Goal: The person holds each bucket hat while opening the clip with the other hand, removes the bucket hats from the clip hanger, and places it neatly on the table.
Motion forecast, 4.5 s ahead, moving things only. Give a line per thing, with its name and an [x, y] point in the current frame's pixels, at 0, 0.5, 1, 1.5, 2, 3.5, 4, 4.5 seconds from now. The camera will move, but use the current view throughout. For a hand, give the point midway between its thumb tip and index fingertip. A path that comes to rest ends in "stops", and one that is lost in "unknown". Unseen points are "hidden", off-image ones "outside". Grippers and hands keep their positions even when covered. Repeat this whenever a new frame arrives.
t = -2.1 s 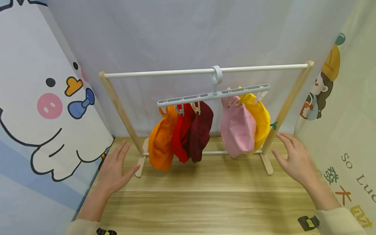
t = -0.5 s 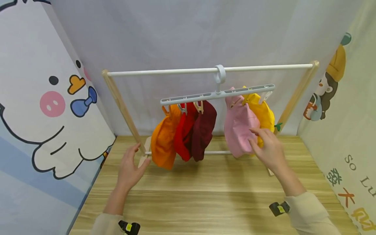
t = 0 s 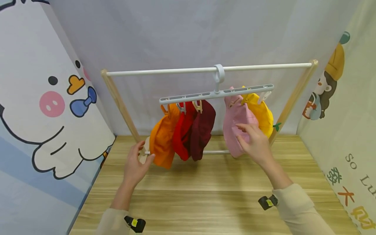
orange bucket hat: [163, 138] [163, 138] [163, 138] [164, 138] [164, 138] [166, 140] [167, 143] [168, 146]
left hand: [150, 147] [153, 142] [156, 137] [157, 137] [158, 136] [162, 141] [163, 146] [164, 150]
right hand: [232, 130] [223, 129] [214, 125] [206, 123] [198, 120] [181, 120] [177, 119] [173, 120]

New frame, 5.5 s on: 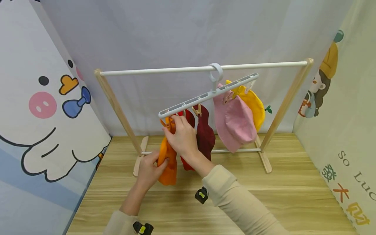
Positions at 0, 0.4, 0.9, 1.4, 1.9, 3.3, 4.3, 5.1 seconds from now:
orange bucket hat: [167, 154] [169, 156] [171, 157] [170, 157] [169, 157] [167, 169] [158, 169] [149, 171]
left hand: [166, 156] [168, 159] [171, 161] [171, 160] [169, 158] [165, 157] [155, 160] [146, 163]

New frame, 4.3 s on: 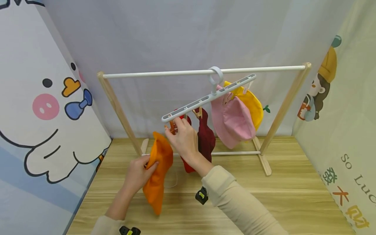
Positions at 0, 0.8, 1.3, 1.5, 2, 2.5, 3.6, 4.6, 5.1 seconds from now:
orange bucket hat: [158, 170] [150, 172] [142, 175] [137, 177] [125, 180] [112, 184] [99, 188] [85, 185] [88, 183]
left hand: [156, 161] [147, 165] [139, 166] [135, 167] [122, 169] [110, 173] [99, 170] [83, 169] [86, 171]

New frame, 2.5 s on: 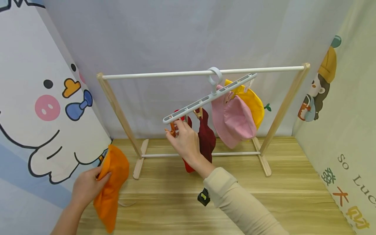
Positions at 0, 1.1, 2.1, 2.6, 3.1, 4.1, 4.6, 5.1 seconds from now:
orange bucket hat: [112, 184] [99, 189] [85, 185] [88, 184] [97, 183] [102, 187] [100, 192] [100, 193]
left hand: [110, 173] [99, 171] [83, 170] [86, 172] [95, 174] [113, 182] [120, 185] [125, 189]

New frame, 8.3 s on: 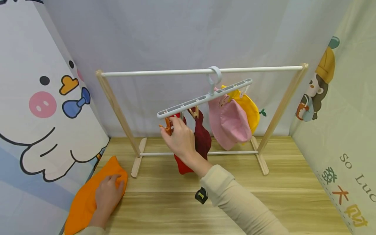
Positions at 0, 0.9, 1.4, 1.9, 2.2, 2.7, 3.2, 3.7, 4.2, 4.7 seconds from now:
left hand: [124, 175] [128, 167] [133, 165] [137, 164] [140, 164] [143, 161] [148, 159] [154, 158] [161, 156] [167, 151]
right hand: [164, 124] [161, 123] [161, 122] [160, 120] [161, 121] [163, 121] [167, 121] [173, 121] [178, 122] [181, 122]

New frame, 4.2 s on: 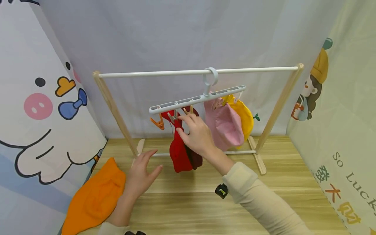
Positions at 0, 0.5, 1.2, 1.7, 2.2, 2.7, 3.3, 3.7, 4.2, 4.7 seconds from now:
left hand: [159, 156] [166, 152] [175, 143] [178, 139] [179, 139] [177, 140] [175, 141] [173, 142] [172, 142] [174, 145]

